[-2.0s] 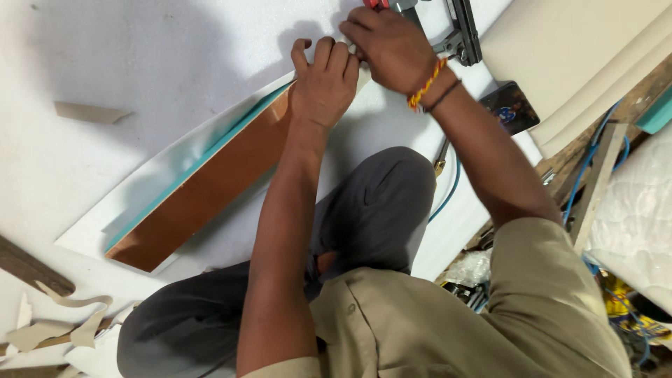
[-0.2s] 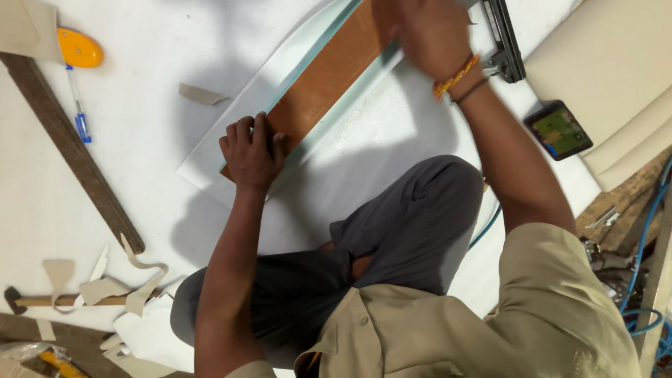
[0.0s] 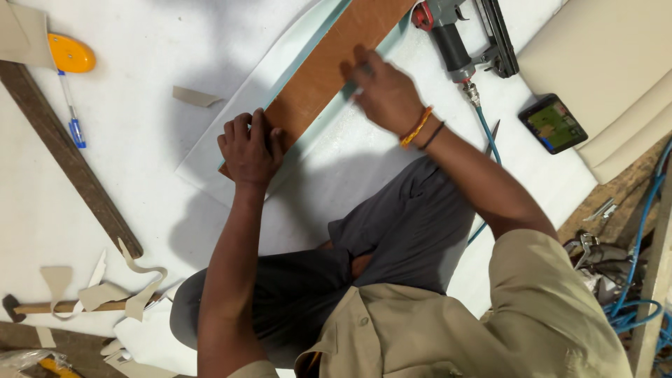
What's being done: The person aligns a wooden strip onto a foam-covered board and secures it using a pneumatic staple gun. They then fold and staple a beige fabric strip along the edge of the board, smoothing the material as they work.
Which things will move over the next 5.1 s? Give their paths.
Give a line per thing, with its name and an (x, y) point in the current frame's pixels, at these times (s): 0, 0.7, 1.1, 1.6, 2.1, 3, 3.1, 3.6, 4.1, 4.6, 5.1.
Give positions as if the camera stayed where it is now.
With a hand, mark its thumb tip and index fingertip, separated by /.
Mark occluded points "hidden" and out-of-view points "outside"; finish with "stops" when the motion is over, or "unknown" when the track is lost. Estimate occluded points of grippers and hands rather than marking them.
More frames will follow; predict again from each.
wooden board with teal foam: (320, 79) (331, 70) (336, 66) (322, 81) (314, 93) (315, 130) (317, 131) (317, 117) (318, 103) (319, 87) (329, 75)
beige fabric strip with white backing: (275, 76) (275, 76) (275, 76) (332, 119) (333, 127) (326, 155) (326, 156) (237, 153) (235, 141) (249, 110) (241, 111)
left hand: (276, 128)/(261, 110) (265, 107)/(252, 87) (284, 151)/(262, 107) (296, 155)/(259, 101) (298, 155)/(264, 105) (306, 129)/(308, 126) (308, 130)/(309, 127) unknown
right hand: (358, 98)/(348, 64) (279, 118)/(298, 85) (273, 121)/(294, 84) (283, 163)/(291, 173) (286, 168)/(297, 180) (289, 183)/(292, 196) (289, 183)/(293, 196) (291, 181)/(289, 186) (279, 161)/(282, 162) (264, 148)/(267, 145) (269, 142)/(276, 136)

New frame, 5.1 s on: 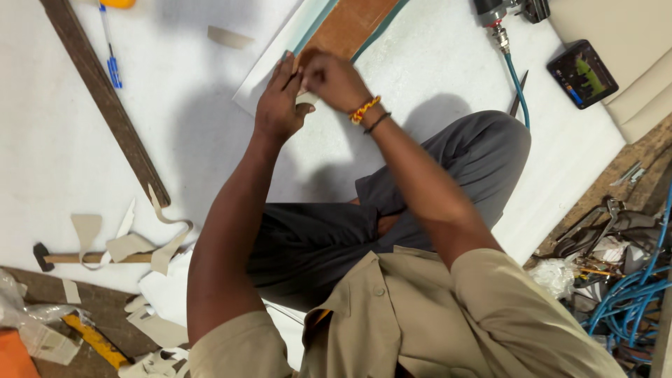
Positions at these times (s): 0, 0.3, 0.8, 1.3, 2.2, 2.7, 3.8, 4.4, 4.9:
wooden board with teal foam: (362, 17) (357, 27) (356, 48) (294, 88) (312, 77) (357, 32) (366, 17) (366, 19) (371, 3)
beige fabric strip with white backing: (271, 61) (256, 83) (260, 92) (258, 96) (316, 96) (324, 87) (334, 73) (333, 74) (331, 79)
gray and red pneumatic staple gun: (506, 8) (506, 8) hidden hidden hidden outside (331, 115) (333, 113) (428, 77)
left hand: (313, 109)/(300, 70) (314, 108)/(301, 84) (315, 124)/(309, 127) (313, 127)/(305, 129) (304, 100)/(296, 91) (309, 94)/(299, 88) (304, 78)/(301, 70) (300, 72)/(299, 63) (306, 83)/(302, 67)
right hand: (301, 85)/(307, 80) (300, 81)/(302, 50) (302, 87)/(305, 56) (304, 88)/(310, 65) (314, 61)/(318, 53) outside (370, 118)/(361, 98) (366, 121)/(357, 99) (445, 104)/(439, 78)

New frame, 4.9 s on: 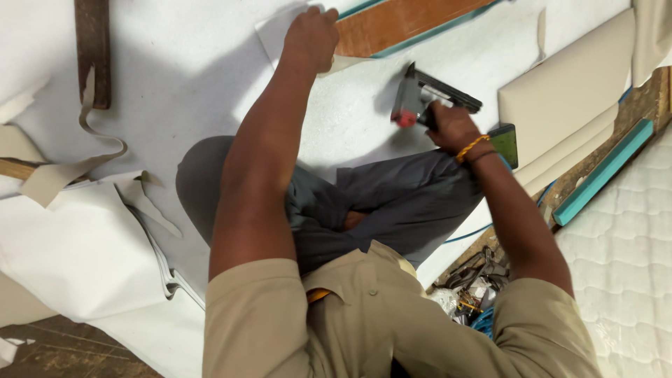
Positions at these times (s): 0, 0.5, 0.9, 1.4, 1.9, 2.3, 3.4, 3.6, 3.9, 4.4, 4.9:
wooden board with teal foam: (415, 17) (426, 1) (405, 15) (389, 31) (385, 33) (381, 35) (404, 10) (415, 3) outside outside outside
beige fabric strip with white backing: (349, 63) outside (303, 73) (302, 70) (316, 64) (323, 42) (319, 43) (323, 41) (327, 37) (305, 60) (311, 53)
gray and red pneumatic staple gun: (430, 100) (432, 109) (432, 109) (432, 109) (432, 109) (432, 109) (424, 106) (423, 104) (437, 81) (351, 52) (373, 42)
left hand: (324, 54)/(326, 39) (328, 58)/(317, 39) (297, 28)/(288, 5) (299, 23)/(300, 18) (320, 34)/(311, 29) (312, 54)/(321, 46) (337, 67)/(320, 42) (338, 65)/(322, 39) (338, 64)/(322, 38) (335, 65)/(327, 49) (337, 67)/(324, 39)
right hand: (426, 131)/(430, 107) (325, 45)/(339, 37) (309, 42)/(333, 25) (312, 41)/(333, 23) (313, 34)/(333, 22) (322, 37)/(334, 19) (402, 140)/(422, 113) (407, 136)/(420, 116) (431, 105)/(442, 85) (361, 81)/(362, 54) (384, 75)/(390, 45)

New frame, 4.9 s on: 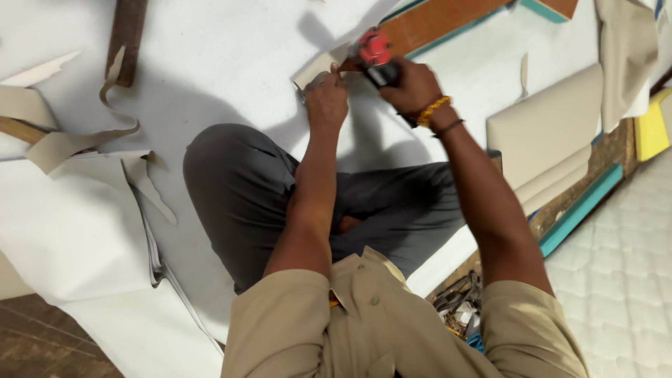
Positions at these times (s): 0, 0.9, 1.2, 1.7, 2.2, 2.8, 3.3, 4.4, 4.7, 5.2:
wooden board with teal foam: (441, 19) (410, 24) (388, 39) (351, 72) (359, 76) (362, 83) (372, 71) (351, 63) (343, 65) (329, 75)
beige fabric strip with white backing: (320, 67) (387, 6) (374, 18) (357, 33) (348, 113) (375, 103) (388, 76) (367, 79) (358, 84) (353, 92)
gray and red pneumatic staple gun: (378, 61) (431, 238) (420, 238) (421, 241) (421, 241) (421, 241) hidden (425, 249) (419, 252) (497, 167)
left hand: (343, 81)/(334, 56) (347, 59)/(330, 28) (314, 88)/(294, 70) (314, 66)/(342, 41) (353, 87)/(378, 72) (359, 94)/(383, 83) (355, 88)/(381, 70) (348, 82)/(363, 65) (350, 79)/(364, 60) (357, 77)/(370, 66)
right hand: (386, 90)/(392, 65) (418, 245)/(430, 240) (403, 242)/(410, 237) (432, 138)/(426, 141) (351, 99)/(345, 105) (346, 126)/(348, 141) (346, 99)/(342, 108) (416, 244)/(422, 239) (401, 247)/(410, 247) (490, 173)/(500, 166)

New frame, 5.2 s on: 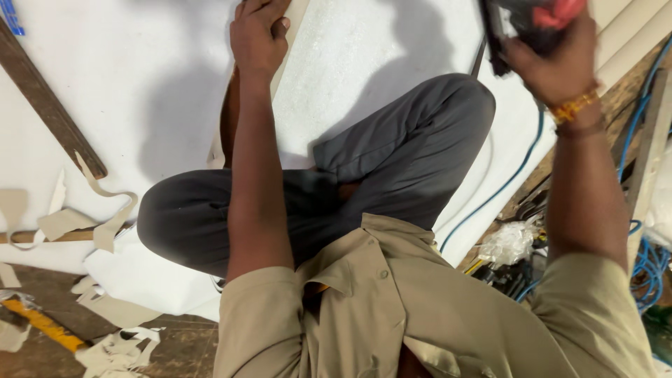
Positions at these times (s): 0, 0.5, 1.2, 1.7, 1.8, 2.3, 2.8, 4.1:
wooden board with teal foam: (252, 42) (258, 47) (269, 13) outside outside outside outside (266, 11)
beige fabric strip with white backing: (289, 42) (291, 42) (298, 9) (293, 1) (289, 2) outside outside (295, 9)
gray and red pneumatic staple gun: (530, 26) (332, 11) outside (389, 22) stops
left hand: (284, 19)/outside (284, 20)/outside (280, 17)/outside (270, 9)/outside (267, 12)/outside (261, 14)/outside (259, 11)/outside (279, 24)/outside
right hand: (510, 50)/(527, 28) (354, 36)/(348, 15) (384, 24)/outside (478, 35)/(369, 44) (490, 48)/(364, 59) (503, 140)/(400, 188) (365, 84)/(357, 94) outside

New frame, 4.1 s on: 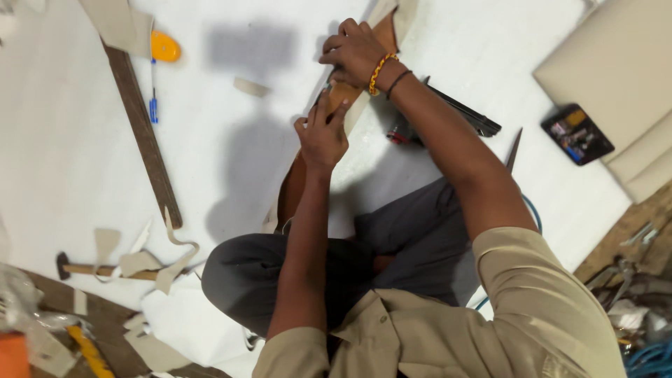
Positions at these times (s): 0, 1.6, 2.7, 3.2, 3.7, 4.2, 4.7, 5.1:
wooden board with teal foam: (331, 113) (333, 135) (330, 131) (336, 132) (346, 121) (348, 118) (325, 123) (318, 113)
beige fabric strip with white backing: (354, 113) (363, 118) (363, 112) (361, 116) (330, 111) (336, 109) (343, 128) (331, 118)
left hand: (339, 122)/(347, 101) (347, 128)/(352, 104) (346, 126)/(351, 102) (349, 124)/(346, 105) (351, 128)/(351, 108) (361, 126)/(358, 107) (324, 116)/(334, 101) (307, 109)/(318, 97)
right hand: (335, 80)/(325, 64) (333, 83)/(322, 72) (335, 65)/(334, 58) (357, 85)/(348, 80) (365, 92)/(349, 80) (377, 98)/(359, 84) (393, 120)/(394, 125) (350, 169)/(349, 158)

